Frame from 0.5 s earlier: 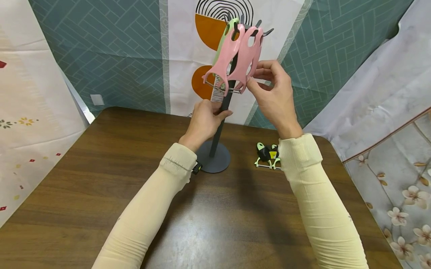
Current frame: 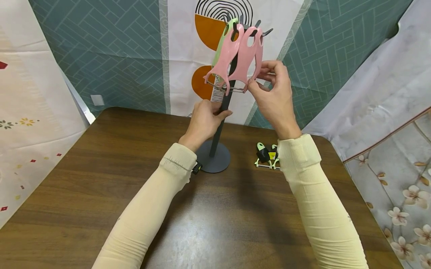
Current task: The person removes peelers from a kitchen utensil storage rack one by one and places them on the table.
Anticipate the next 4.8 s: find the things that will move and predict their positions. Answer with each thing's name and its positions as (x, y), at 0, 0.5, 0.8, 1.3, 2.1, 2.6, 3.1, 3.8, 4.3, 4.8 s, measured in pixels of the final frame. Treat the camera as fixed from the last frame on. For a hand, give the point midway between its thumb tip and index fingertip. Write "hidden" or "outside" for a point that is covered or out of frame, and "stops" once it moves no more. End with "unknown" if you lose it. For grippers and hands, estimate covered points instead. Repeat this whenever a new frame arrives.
pink peeler: (259, 58) (263, 56) (269, 53) (276, 49) (286, 63) (284, 76) (276, 90) (274, 101) (277, 107) (277, 114)
right hand: (252, 72) (256, 68) (260, 66) (266, 63) (275, 77) (275, 88) (269, 100) (268, 109) (272, 116) (273, 121)

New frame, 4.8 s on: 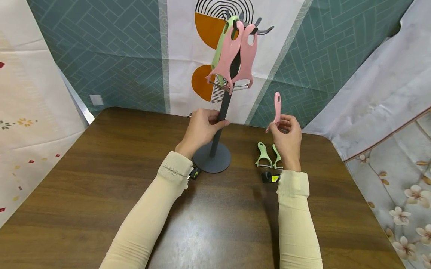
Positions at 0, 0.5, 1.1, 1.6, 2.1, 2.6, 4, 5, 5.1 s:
pink peeler: (277, 113) (277, 117) (277, 120) (277, 125) (285, 130) (287, 135) (296, 146) (296, 153) (296, 153)
left hand: (226, 120) (224, 124) (223, 128) stops
right hand: (274, 120) (274, 123) (274, 127) (275, 132) (283, 138) (287, 142) (295, 154) (296, 160) (296, 160)

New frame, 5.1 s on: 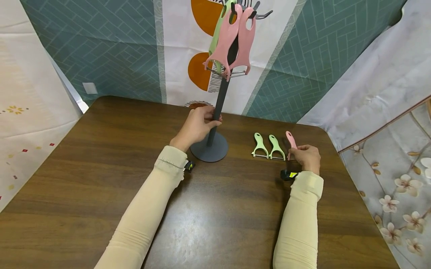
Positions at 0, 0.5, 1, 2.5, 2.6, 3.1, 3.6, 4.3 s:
right hand: (292, 151) (291, 152) (291, 152) (295, 131) (295, 127) (290, 109) (279, 102) (266, 94)

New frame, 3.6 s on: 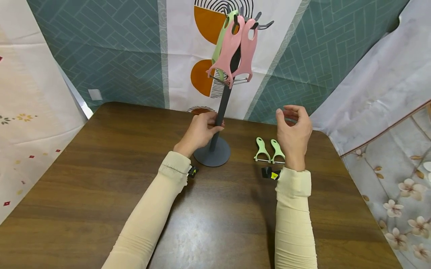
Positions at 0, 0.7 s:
right hand: (281, 108) (268, 99)

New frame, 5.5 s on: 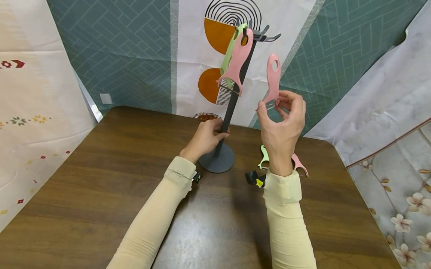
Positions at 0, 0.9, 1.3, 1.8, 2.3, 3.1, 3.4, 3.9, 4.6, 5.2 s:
pink peeler: (273, 84) (281, 104) (287, 112) (305, 117) (309, 119) (316, 128) (320, 131) (324, 138) (325, 148) (321, 157)
right hand: (268, 97) (277, 114) (284, 121) (300, 124) (305, 127) (314, 133) (317, 138) (321, 145) (323, 155) (321, 164)

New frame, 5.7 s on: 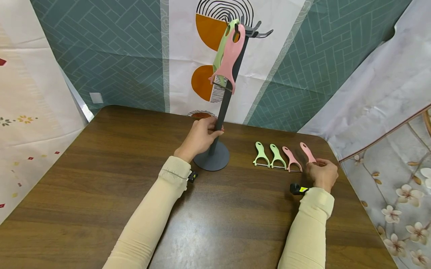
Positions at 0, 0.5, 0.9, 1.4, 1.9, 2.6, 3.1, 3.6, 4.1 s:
left hand: (221, 130) (221, 130) (221, 130) (221, 130) (222, 130) (222, 129) (222, 127) (223, 119) (222, 119)
right hand: (312, 164) (309, 165) (309, 164) (308, 164) (312, 162) (322, 141) (317, 131) (311, 124) (306, 121)

